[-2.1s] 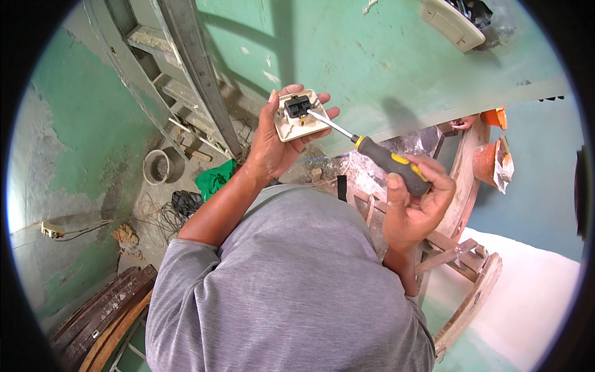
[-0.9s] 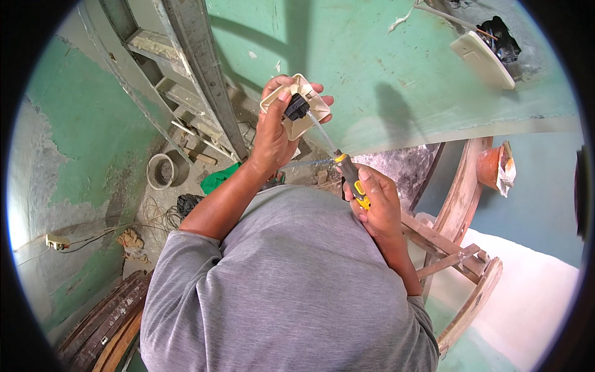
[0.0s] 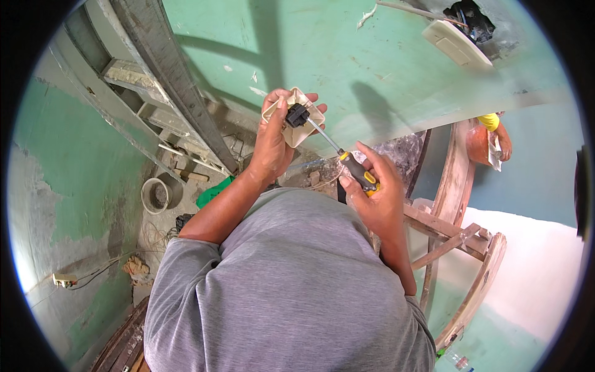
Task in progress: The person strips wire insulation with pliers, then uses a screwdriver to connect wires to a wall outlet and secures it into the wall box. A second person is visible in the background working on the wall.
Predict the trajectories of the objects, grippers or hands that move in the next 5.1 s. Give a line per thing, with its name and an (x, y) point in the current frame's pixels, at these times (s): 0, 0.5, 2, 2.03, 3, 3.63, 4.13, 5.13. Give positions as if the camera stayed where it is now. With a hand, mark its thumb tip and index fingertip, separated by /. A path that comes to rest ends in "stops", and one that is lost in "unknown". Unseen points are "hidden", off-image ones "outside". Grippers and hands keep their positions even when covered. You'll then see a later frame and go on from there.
cream wall outlet with black terminal block: (296, 117) (305, 122) (310, 165) (310, 165) (265, 149) (271, 135) (278, 134) (289, 147)
gray and yellow screwdriver: (348, 160) (351, 163) (365, 192) (365, 192) (327, 183) (328, 171) (332, 173) (346, 184)
left hand: (279, 99)/(293, 92) (275, 101)/(303, 96) (288, 156)/(301, 145) (288, 156)/(301, 145) (221, 143)/(257, 125) (230, 123)/(266, 110) (238, 121)/(273, 109) (254, 135)/(283, 124)
right hand: (355, 171)/(359, 153) (359, 177)/(358, 160) (376, 201)/(370, 185) (376, 201)/(370, 186) (337, 198)/(334, 175) (336, 186)/(337, 166) (338, 188)/(341, 169) (352, 198)/(354, 177)

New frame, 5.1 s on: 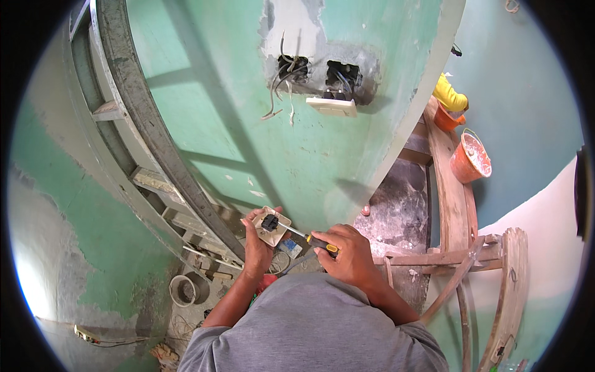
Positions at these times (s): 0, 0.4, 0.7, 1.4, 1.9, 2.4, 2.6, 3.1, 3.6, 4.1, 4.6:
left hand: (244, 220)/(264, 211) (243, 221)/(264, 211) (237, 224)/(262, 210) (244, 221)/(260, 209) (252, 224)/(263, 215) (255, 224)/(272, 221) (253, 222)/(274, 221) (247, 222)/(274, 219) (262, 242)/(270, 221) (266, 250)/(265, 218) (269, 248)/(268, 219)

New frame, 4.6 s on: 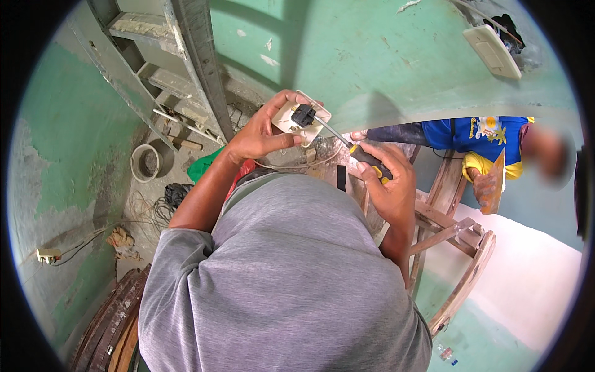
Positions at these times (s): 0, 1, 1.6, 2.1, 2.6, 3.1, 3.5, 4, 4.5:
cream wall outlet with black terminal block: (301, 118) (306, 116) (297, 114) (305, 116) (291, 107) (294, 106) (301, 105) (297, 103) (295, 98)
gray and yellow screwdriver: (357, 152) (359, 152) (367, 151) (382, 158) (372, 161) (358, 163) (362, 167) (357, 170) (355, 170)
left hand: (300, 142)/(310, 102) (305, 135)/(313, 102) (295, 132)/(301, 100) (297, 130)/(306, 96) (262, 99)/(293, 88) (269, 99)/(291, 86) (272, 97)/(301, 85) (269, 86)/(298, 83) (266, 80)/(296, 80)
right hand: (364, 166)/(366, 146) (365, 169)/(369, 148) (369, 169)/(376, 147) (388, 172)/(377, 154) (377, 171)/(362, 160) (361, 169)/(354, 167) (361, 175)/(356, 171) (355, 176)/(352, 171) (353, 176)/(351, 170)

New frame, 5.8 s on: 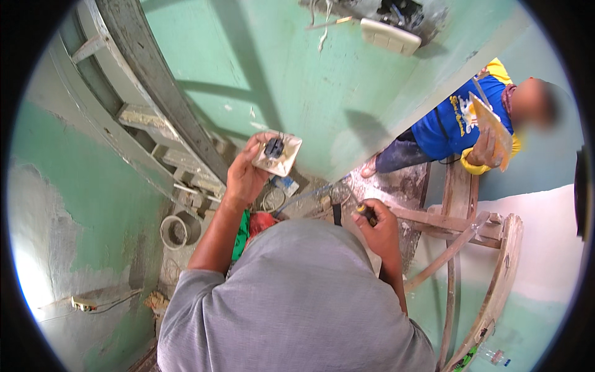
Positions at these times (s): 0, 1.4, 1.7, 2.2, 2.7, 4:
cream wall outlet with black terminal block: (277, 153) (289, 152) (320, 160) (323, 158) (342, 155) (260, 184)
gray and yellow screwdriver: (362, 208) hidden hidden (499, 290) (501, 284) hidden
left hand: (254, 145)/(274, 136) (269, 143)/(291, 136) (306, 148)/(325, 145) (309, 146)/(324, 142) (330, 142)/(342, 140) (240, 178)/(256, 170)
right hand: (354, 218)/(362, 207) (473, 277)/(477, 274) (495, 301)/(499, 300) (495, 301)/(497, 302) (498, 296)/(498, 302) unknown

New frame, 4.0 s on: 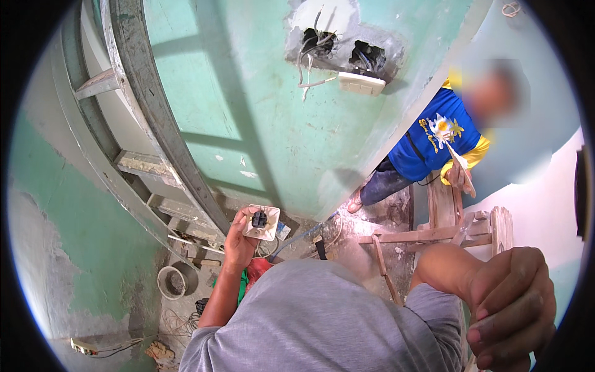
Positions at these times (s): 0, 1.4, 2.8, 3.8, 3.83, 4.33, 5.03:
cream wall outlet with black terminal block: (261, 222) (257, 226) (241, 232) (270, 221) (272, 221) (287, 216) (294, 217)
left hand: (243, 218)/(256, 210) (241, 219)/(256, 213) (224, 229)/(237, 222) (253, 219)/(264, 212) (255, 218)/(266, 211) (271, 214)/(280, 207) (278, 213)/(287, 205)

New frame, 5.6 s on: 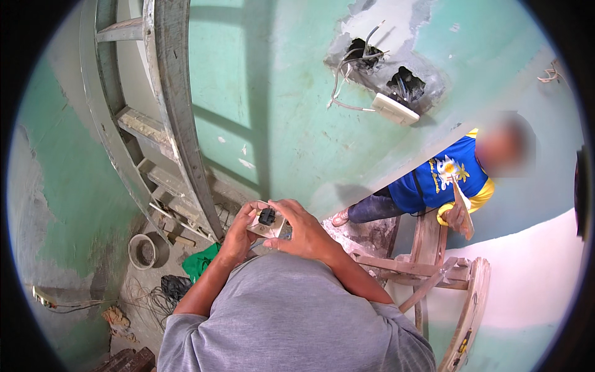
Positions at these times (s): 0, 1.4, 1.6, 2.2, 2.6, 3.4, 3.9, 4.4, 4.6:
cream wall outlet with black terminal block: (268, 220) (314, 224) (315, 223) (318, 217) (308, 212) (294, 202) (281, 203) (253, 194) (241, 191)
left hand: (253, 210)/(267, 206) (273, 196)/(277, 192) (279, 197)/(281, 192) (285, 186)/(295, 189) (288, 201)/(301, 199) (301, 209)/(291, 183) (280, 209)/(274, 185) (250, 202)/(249, 177) (237, 198)/(237, 174)
right hand: (268, 245)/(273, 201) (309, 242)/(323, 210) (310, 242)/(325, 210) (315, 236)/(329, 201) (310, 234)/(317, 192) (300, 220)/(303, 179) (305, 213)/(309, 169) (317, 165)/(321, 144) (337, 133)/(343, 112)

